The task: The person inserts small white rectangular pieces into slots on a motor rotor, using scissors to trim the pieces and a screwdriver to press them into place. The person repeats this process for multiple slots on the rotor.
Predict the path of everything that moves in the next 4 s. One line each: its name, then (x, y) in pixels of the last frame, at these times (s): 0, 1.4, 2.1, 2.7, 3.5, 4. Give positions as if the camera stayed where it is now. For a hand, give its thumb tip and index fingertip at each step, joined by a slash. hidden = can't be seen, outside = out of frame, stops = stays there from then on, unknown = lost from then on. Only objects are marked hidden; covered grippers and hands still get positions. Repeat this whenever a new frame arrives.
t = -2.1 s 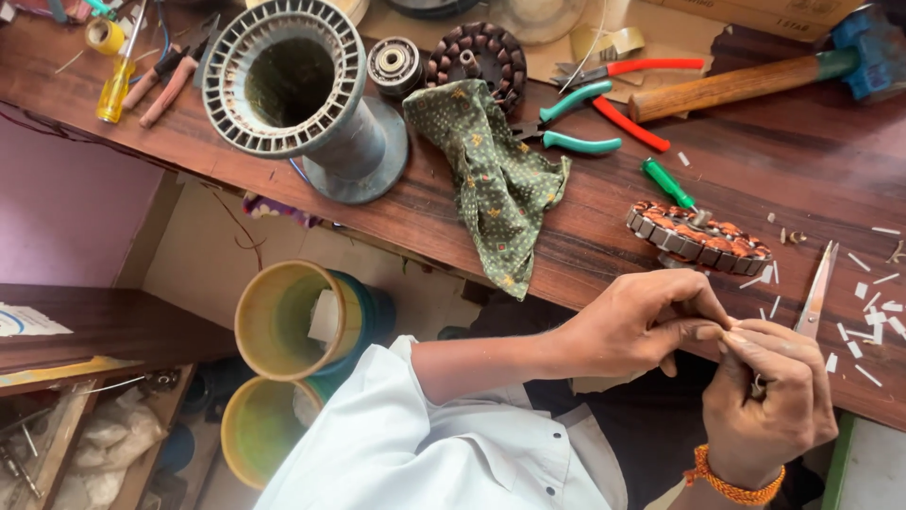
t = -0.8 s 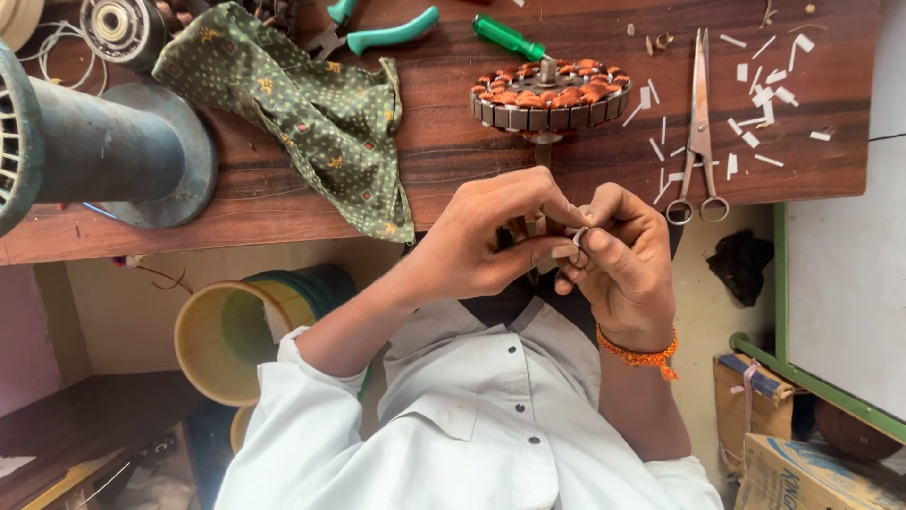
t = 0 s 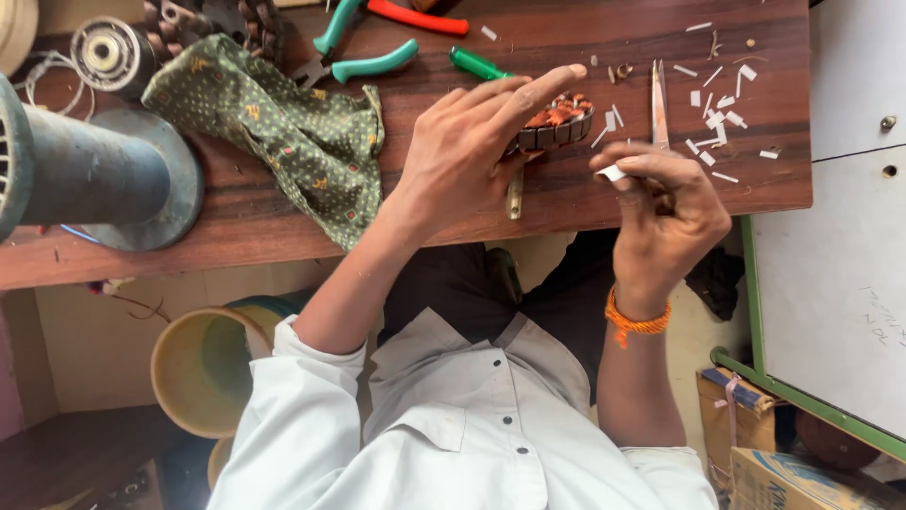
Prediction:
copper-wound motor rotor: (545, 125) (538, 144) (532, 154) (566, 152) (584, 141) (579, 173)
small white rectangular insulation piece: (612, 173) (562, 131) (560, 165) (582, 162) (579, 178) (577, 187)
left hand: (551, 151)/(577, 52) (555, 148)/(572, 97) (549, 171)/(557, 123) (579, 174)/(569, 126) (571, 165)/(556, 142) (539, 206)/(563, 148)
right hand: (613, 160)/(627, 158) (578, 133)/(579, 121) (575, 165)/(584, 156) (601, 166)/(601, 162) (613, 151)/(602, 145) (573, 188)/(618, 142)

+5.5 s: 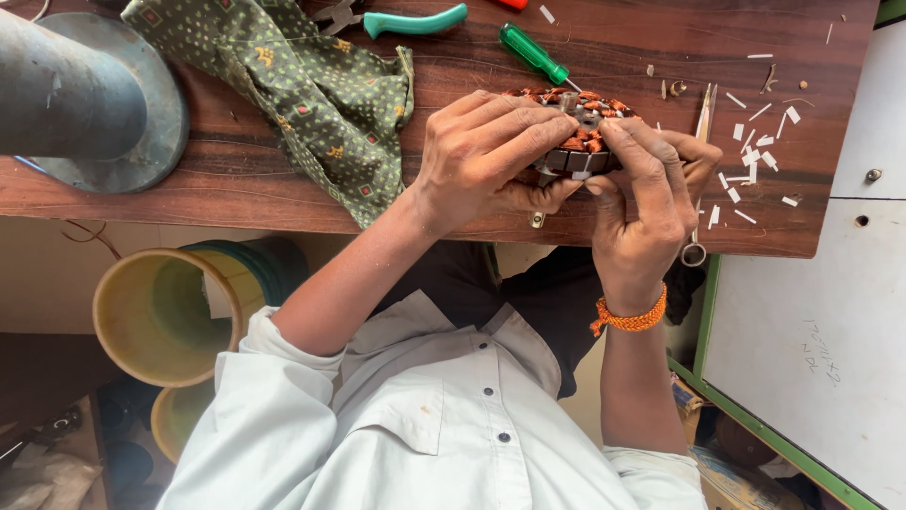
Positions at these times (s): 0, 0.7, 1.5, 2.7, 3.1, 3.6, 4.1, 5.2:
copper-wound motor rotor: (569, 133) (581, 134) (592, 145) (580, 149) (566, 142) (577, 142) (587, 144) (593, 150)
green-handled screwdriver: (545, 62) (545, 62) (545, 62) (545, 62) (545, 62) (685, 32) (792, 223) (687, 265)
small white rectangular insulation piece: (580, 176) (596, 161) hidden hidden hidden hidden hidden hidden
left hand: (577, 176)/(568, 122) (592, 173)/(582, 119) (588, 194)/(596, 139) (528, 189)/(564, 120) (525, 180)/(557, 131) (552, 188)/(580, 127) (581, 204)/(614, 134) (588, 183)/(646, 143)
right hand: (576, 172)/(607, 124) (600, 169)/(615, 128) (679, 133)/(675, 106) (777, 175)/(770, 150) (628, 22)/(616, 11) (669, 38)/(681, 4) (759, 232)/(840, 174) (656, 234)/(666, 219)

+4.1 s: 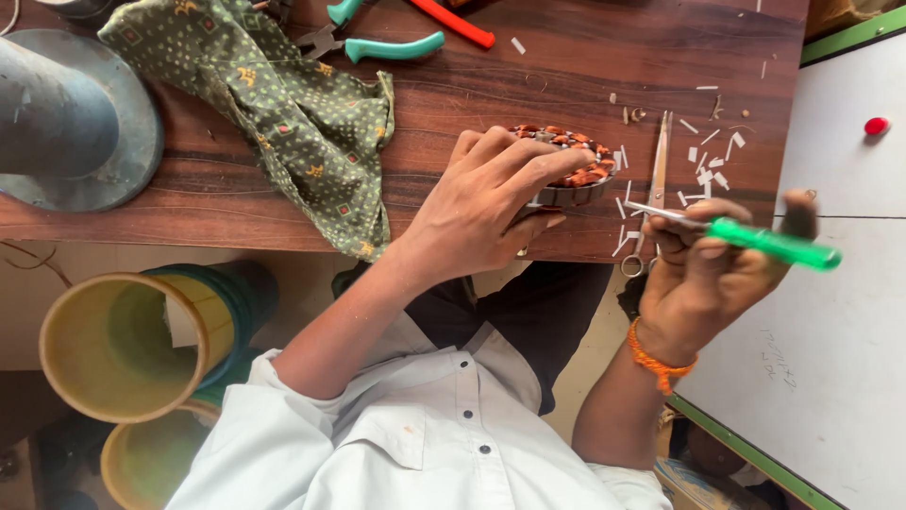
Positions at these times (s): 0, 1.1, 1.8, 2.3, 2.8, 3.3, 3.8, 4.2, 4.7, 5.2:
copper-wound motor rotor: (558, 166) (563, 172) (565, 176) (577, 180) (592, 181) (601, 185) (602, 188) (584, 177) (555, 142) (557, 144)
green-handled screwdriver: (743, 237) (650, 274) (668, 263) (680, 289) (676, 272) (652, 283) (664, 279) (769, 237) (575, 167) (575, 167)
left hand: (554, 222)/(582, 157) (559, 203)/(611, 166) (564, 208)/(611, 171) (578, 196)/(624, 170) (587, 195)/(632, 173) (599, 205)/(637, 172) (604, 206)/(636, 174) (555, 199)/(635, 135) (496, 165)/(578, 122) (503, 173)/(555, 126)
right hand: (715, 246)/(781, 194) (624, 250)/(632, 236) (633, 243)/(647, 230) (649, 271)/(663, 251) (633, 250)/(650, 229) (612, 256)/(629, 232) (622, 256)/(642, 235) (738, 222)/(721, 213) (735, 206)/(720, 206) (749, 256)/(729, 258)

